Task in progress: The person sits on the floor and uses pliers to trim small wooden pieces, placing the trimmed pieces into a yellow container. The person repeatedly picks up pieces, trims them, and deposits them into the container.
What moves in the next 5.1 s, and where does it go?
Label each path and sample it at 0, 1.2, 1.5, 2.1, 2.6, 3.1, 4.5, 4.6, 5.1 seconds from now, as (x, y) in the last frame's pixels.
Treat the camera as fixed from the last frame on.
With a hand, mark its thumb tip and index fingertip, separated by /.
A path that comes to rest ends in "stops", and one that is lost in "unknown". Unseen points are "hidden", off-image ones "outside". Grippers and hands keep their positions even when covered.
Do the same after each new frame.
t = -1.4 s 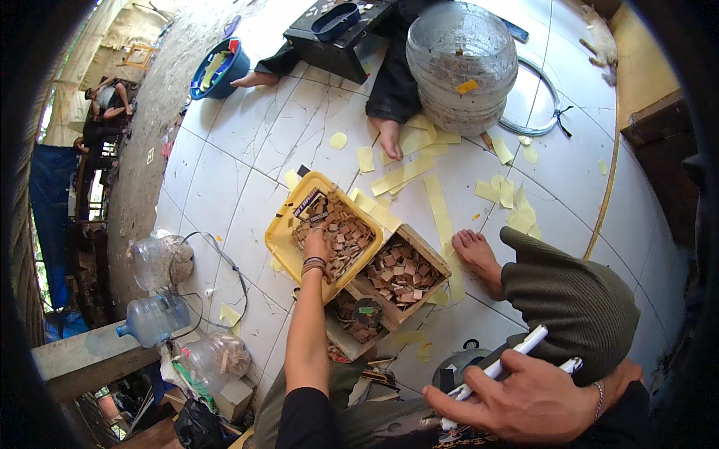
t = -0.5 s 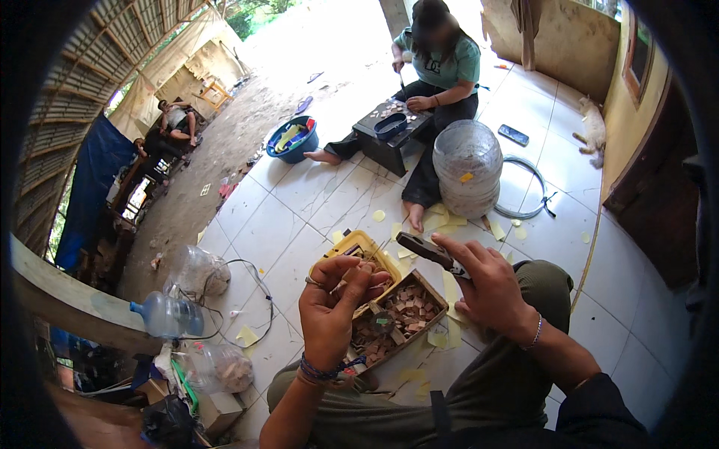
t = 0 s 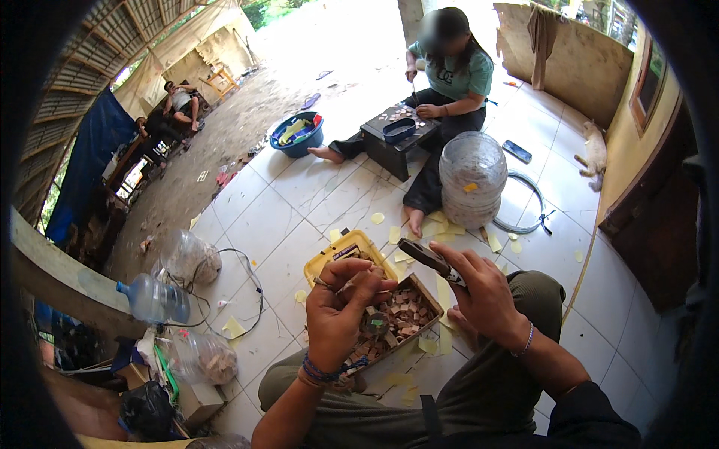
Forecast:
pliers with chipped white handles: (449, 273) (439, 300) (444, 295) (461, 286) stops
small wooden piece with wire: (374, 271) (377, 283) (367, 286) (385, 288) (401, 291) stops
left hand: (371, 276)/(366, 264) (371, 287)/(366, 274) (370, 293)/(362, 279) (387, 301)/(386, 275) (395, 302)/(401, 277) (391, 297)/(402, 278) (389, 294)/(409, 282) (389, 295)/(408, 283) (387, 293)/(401, 289)
right hand: (454, 285)/(435, 242) (436, 315)/(415, 307) (439, 315)/(421, 290) (466, 290)/(439, 254) (473, 287)/(443, 253) (463, 302)/(444, 255) (472, 292)/(444, 258) stops

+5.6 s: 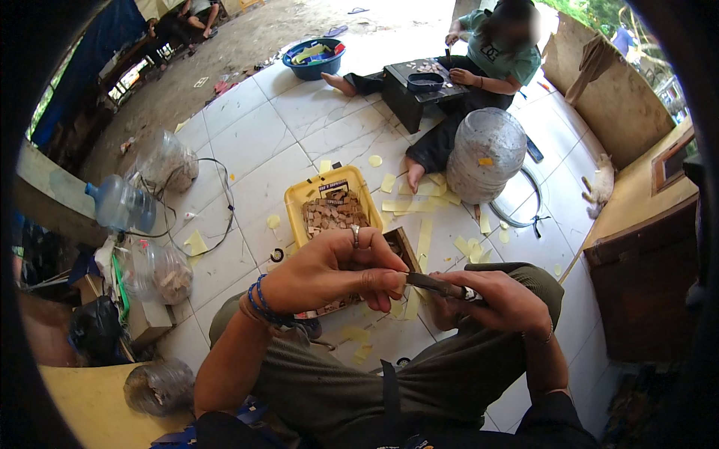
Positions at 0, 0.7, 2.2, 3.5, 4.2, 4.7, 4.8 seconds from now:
pliers with chipped white handles: (461, 293) (500, 234) (457, 250) (445, 245) (446, 245) (442, 253) (438, 257)
left hand: (394, 280)/(398, 271) (367, 224)/(365, 200) (329, 232)/(328, 227) (376, 230)/(359, 218) (380, 230)/(364, 215) (382, 234)/(369, 223) (381, 234)/(369, 221)
right hand: (452, 311)/(431, 276) (484, 245)/(492, 211) (470, 278)/(462, 231) (455, 263)/(442, 212) (448, 262)/(440, 215) (432, 269)/(432, 235) (429, 278)/(425, 245)

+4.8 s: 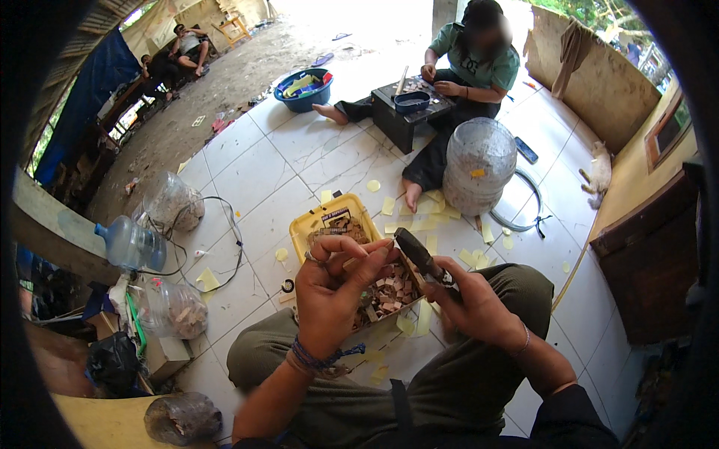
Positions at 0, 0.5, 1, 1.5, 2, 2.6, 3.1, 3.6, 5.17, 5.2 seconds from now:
pliers with chipped white handles: (435, 273) (432, 299) (460, 257) (463, 263) (461, 266) (460, 267) (458, 304) (456, 297) (537, 250) (536, 248)
small wooden piece with wire: (382, 249) (372, 259) (369, 247) (401, 259) (403, 260) (403, 261) (399, 300) (393, 312) hidden hidden
left hand: (374, 258)/(362, 248) (369, 261)/(365, 245) (364, 260)/(366, 237) (384, 265)/(400, 241) (385, 269)/(403, 245) (384, 267)/(403, 244) (387, 296)/(397, 285) (382, 310)/(388, 297) (344, 277)/(335, 255) (342, 275)/(334, 254)
right hand: (429, 294)/(421, 263) (433, 324)/(416, 310) (454, 274)/(445, 238) (472, 271)/(454, 227) (468, 272)/(448, 231) (468, 275)/(448, 237) (452, 322)/(432, 293) (453, 312)/(434, 283) (544, 237)/(524, 238) (542, 235)/(522, 236)

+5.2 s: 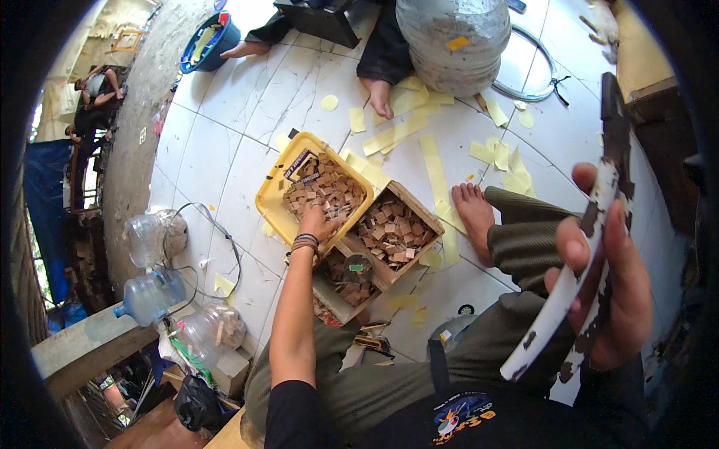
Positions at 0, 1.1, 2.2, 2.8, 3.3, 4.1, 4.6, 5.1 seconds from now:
pliers with chipped white handles: (603, 208) (456, 255) (419, 285) (425, 279) (428, 338) (444, 299) (446, 306) (447, 299)
small wooden piece with wire: hidden (258, 293) (256, 373) (264, 364) (287, 346) (283, 379) (287, 374) (288, 371)
left hand: (340, 222)/(322, 200) (250, 312)/(243, 264) (257, 374)/(239, 374) (273, 374)/(249, 357) (279, 360)/(271, 326) (301, 387)/(270, 378) (305, 383)/(275, 374) (308, 379)/(279, 370)
right hand: (617, 192)/(573, 170) (437, 289)/(420, 236) (416, 293)/(387, 265) (424, 288)/(402, 262) (421, 369)/(401, 338) (437, 317)/(410, 285) (430, 326)/(407, 287) (437, 321)/(414, 287)

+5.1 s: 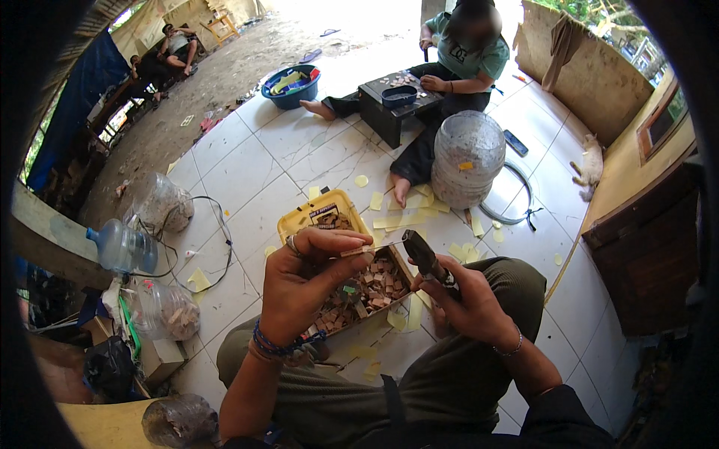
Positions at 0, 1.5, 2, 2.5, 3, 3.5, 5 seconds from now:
pliers with chipped white handles: (434, 271) (431, 290) (449, 276) (445, 275) (448, 275) (445, 276) (435, 287)
small wooden piece with wire: (356, 250) (357, 257) (373, 269) (381, 272) (389, 268) (391, 274) (377, 278)
left hand: (360, 265)/(354, 245) (359, 270)/(356, 251) (373, 286)/(367, 264) (383, 286)/(379, 263) (386, 280)/(383, 256) (378, 271)/(387, 258) (381, 300)/(380, 266)
right hand: (424, 289)/(417, 258) (425, 302)/(412, 290) (445, 281)/(435, 238) (447, 279)/(430, 238) (448, 281)/(433, 240) (448, 282)/(430, 242) (428, 305)/(413, 271)

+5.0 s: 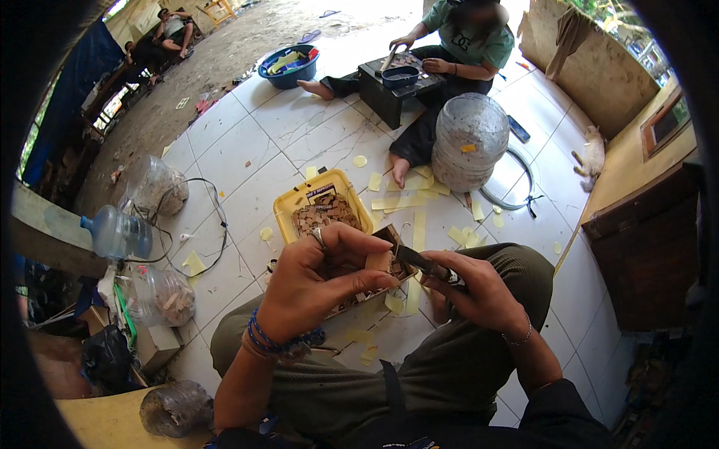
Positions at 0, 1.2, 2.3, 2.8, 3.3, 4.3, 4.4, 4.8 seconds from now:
pliers with chipped white handles: (438, 272) (437, 290) (491, 230) (536, 233) (531, 231) (465, 241) (452, 254) (443, 253)
small wooden piece with wire: (379, 260) (377, 275) hidden hidden hidden hidden hidden hidden
small wooden piece with wire: hidden hidden hidden hidden hidden (357, 209) (359, 216) (387, 237)
left hand: (383, 284)/(382, 248) (374, 290)/(381, 252) (365, 256)/(383, 225) (322, 239)/(319, 222) (327, 253)/(323, 240) (363, 219)/(359, 187) (369, 231)/(362, 195) (391, 257)/(387, 217)
right hand: (430, 290)/(416, 254) (432, 306)/(424, 286) (489, 231)/(464, 217) (548, 216)/(516, 214) (539, 218)/(513, 218) (448, 251)/(453, 213) (439, 262)/(446, 216) (440, 263)/(435, 214)

